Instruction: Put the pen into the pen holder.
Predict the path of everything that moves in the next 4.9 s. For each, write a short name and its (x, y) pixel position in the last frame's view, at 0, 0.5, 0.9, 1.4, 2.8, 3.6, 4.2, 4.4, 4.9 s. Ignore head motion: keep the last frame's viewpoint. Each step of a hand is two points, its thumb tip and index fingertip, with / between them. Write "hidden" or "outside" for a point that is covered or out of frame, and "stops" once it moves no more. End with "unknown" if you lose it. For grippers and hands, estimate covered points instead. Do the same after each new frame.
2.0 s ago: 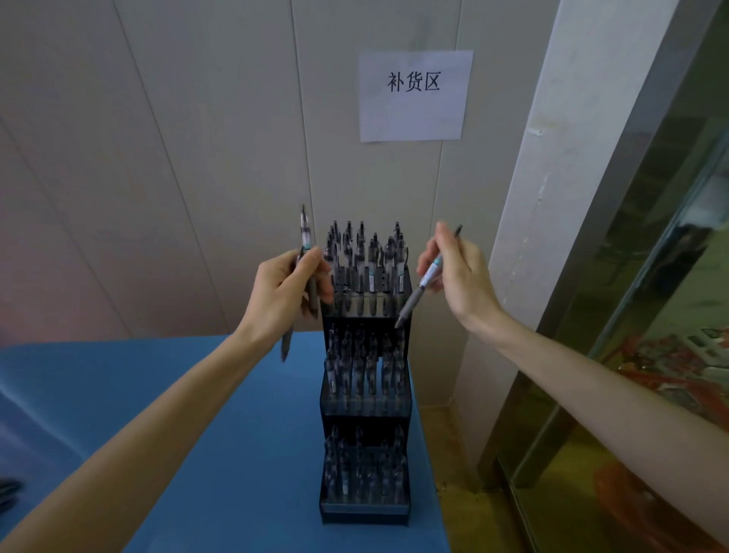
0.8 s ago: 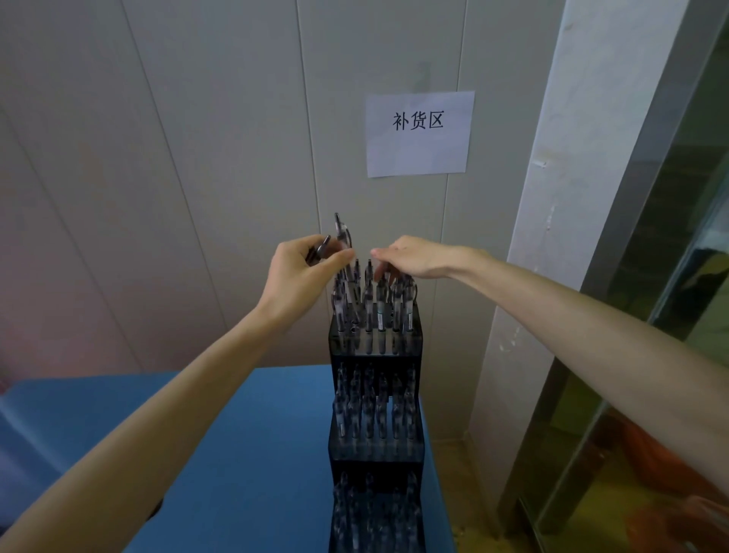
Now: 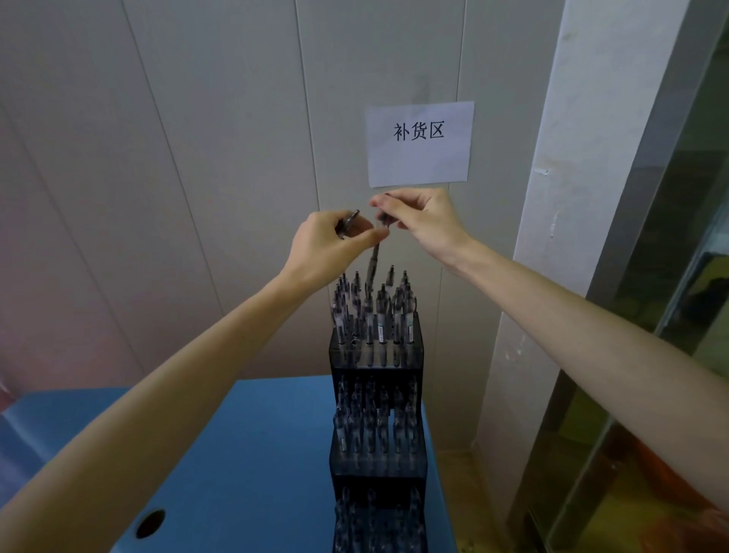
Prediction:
black gel pen: (377, 245) (399, 279) (396, 282) (390, 292) (382, 294) (393, 303) hidden hidden hidden
black gel pen: (346, 225) (340, 201) (353, 218) (361, 236) (355, 293) (368, 300) (368, 301) (368, 301) hidden
left hand: (383, 225)/(374, 232) (342, 204)/(353, 199) (347, 191)/(348, 181) (361, 207)/(361, 198) (356, 276)/(354, 278) (361, 271)/(359, 280) (359, 279)/(356, 265) (367, 295)/(363, 267) (360, 315)/(324, 270)
right hand: (380, 205)/(375, 208) (392, 253)/(389, 251) (396, 252)/(393, 251) (382, 260)/(387, 257) (383, 273)/(378, 270) (387, 287)/(388, 284) (392, 288)/(382, 275) (389, 314)/(385, 275) (386, 349)/(390, 280)

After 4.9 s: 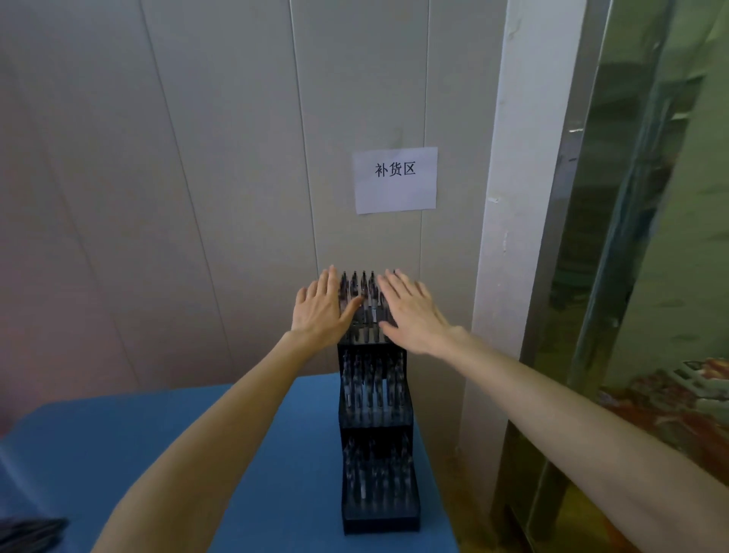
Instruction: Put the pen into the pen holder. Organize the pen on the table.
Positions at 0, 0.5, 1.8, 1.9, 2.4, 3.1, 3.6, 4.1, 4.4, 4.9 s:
bunch of black gel pens: hidden hidden hidden hidden outside (20, 516) (29, 511) (24, 517) (20, 512) (35, 512)
left hand: (360, 296)/(331, 268) (295, 451)/(275, 417) outside outside outside outside outside outside outside outside
right hand: (379, 320)/(381, 272) (385, 462)/(395, 397) outside outside (1, 528)/(17, 520) (18, 517)/(40, 500) (5, 522)/(33, 499) (12, 528)/(26, 501) (7, 529)/(22, 479) (8, 517)/(12, 494)

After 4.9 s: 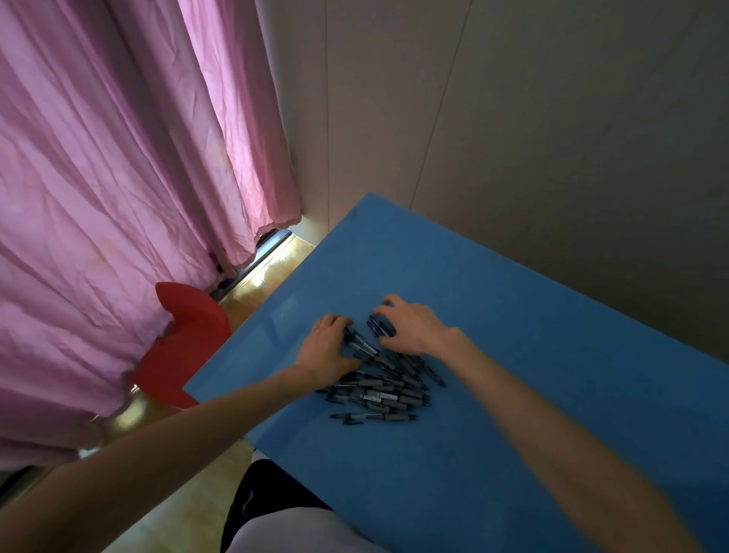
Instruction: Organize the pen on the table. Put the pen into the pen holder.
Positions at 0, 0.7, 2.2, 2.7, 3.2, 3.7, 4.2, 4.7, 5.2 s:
bunch of black gel pens: (368, 350) (380, 353) (430, 342) (424, 331) (405, 314) (422, 323) (459, 409) outside outside
bunch of black gel pens: (399, 344) (421, 357) (471, 359) (472, 364) (472, 357) (482, 375) (555, 510) outside outside
left hand: (361, 358)/(347, 317) (365, 361)/(372, 332) (442, 345)/(424, 339) (435, 324)/(419, 333) (409, 305)/(414, 322) (430, 316)/(434, 331) (467, 396)/(475, 430) outside outside
right hand: (381, 338)/(375, 307) (403, 342)/(404, 323) (462, 342)/(472, 354) (463, 345)/(474, 357) (466, 338)/(476, 350) (479, 350)/(475, 368) (555, 454)/(527, 459) outside outside

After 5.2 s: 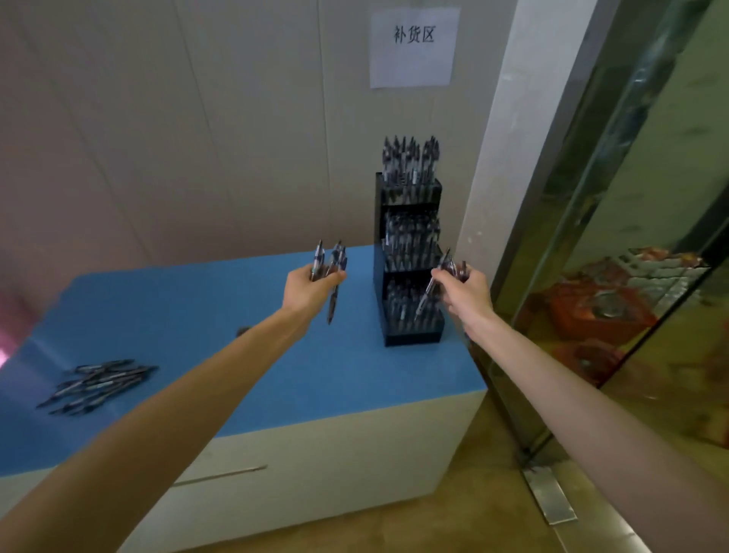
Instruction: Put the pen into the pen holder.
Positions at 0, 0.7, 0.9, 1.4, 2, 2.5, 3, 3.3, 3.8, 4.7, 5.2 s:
bunch of black gel pens: (330, 274) (389, 233) (388, 239) (384, 253) (383, 257) (394, 251) (395, 270) stops
bunch of black gel pens: (441, 280) (453, 237) (440, 242) (431, 271) (428, 271) (461, 266) (452, 253) (445, 249) (438, 271) (437, 267) (431, 264)
left hand: (343, 274)/(336, 280) (401, 241)/(395, 247) (399, 246)/(393, 250) (395, 258)/(390, 261) (394, 262)/(391, 260) (405, 259)/(401, 260) (406, 277)/(403, 278) (406, 277)/(403, 270) (406, 271)/(403, 274) stops
right hand: (434, 270)/(439, 277) (446, 232)/(452, 242) (432, 241)/(443, 251) (420, 271)/(421, 273) (417, 270)/(420, 271) (455, 245)/(446, 256) (450, 244)/(448, 238) (445, 243)/(445, 235) (428, 264)/(425, 263) (422, 261)/(421, 260) (414, 263)/(412, 261)

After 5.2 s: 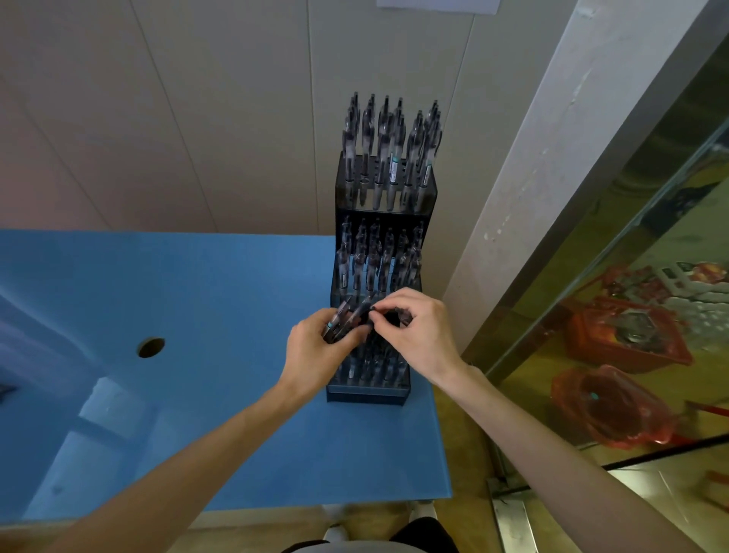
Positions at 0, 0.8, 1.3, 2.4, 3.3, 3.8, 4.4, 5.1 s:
bunch of black gel pens: (346, 320) (308, 297) (319, 285) (340, 321) (348, 326) (340, 280) (369, 193) (389, 193)
bunch of black gel pens: (401, 317) (411, 307) (413, 301) (409, 311) (424, 297) (434, 243) (412, 211) (405, 226)
left hand: (364, 324)/(355, 331) (323, 294)/(321, 290) (338, 284)/(330, 288) (339, 320)/(340, 320) (352, 319)/(343, 333) (356, 274)/(342, 285) (372, 178)/(373, 163) (391, 173)/(389, 141)
right hand: (374, 313)/(373, 307) (400, 309)/(404, 311) (406, 288)/(408, 282) (415, 298)/(414, 287) (440, 283)/(443, 265) (456, 220)/(458, 204) (416, 192)/(416, 181) (408, 205)/(408, 201)

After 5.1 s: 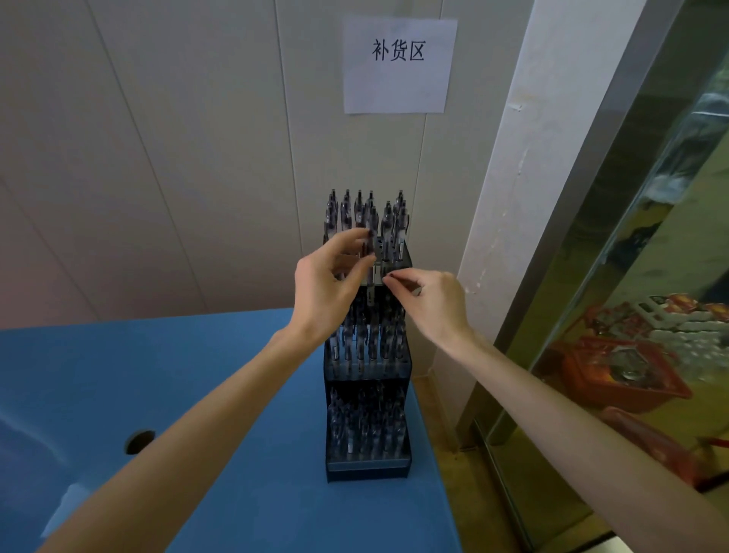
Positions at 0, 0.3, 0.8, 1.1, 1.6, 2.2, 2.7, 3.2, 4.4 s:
bunch of black gel pens: (369, 271) (368, 264) (371, 289) (371, 302) (370, 311) hidden hidden hidden hidden
left hand: (369, 255)/(364, 229) (368, 253)/(360, 223) (374, 265)/(375, 237) (373, 283)/(376, 259) (371, 285)/(374, 277) (373, 303)/(371, 279) (370, 305)/(371, 278) (364, 284)/(366, 285) (372, 327)/(361, 290)
right hand: (387, 278)/(387, 274) (382, 284)/(381, 286) (383, 286)/(380, 278) (404, 279)/(398, 263) (398, 291)/(392, 277) (393, 305)/(388, 292) (409, 298)/(400, 288) (379, 283)/(374, 281) (385, 319)/(385, 290)

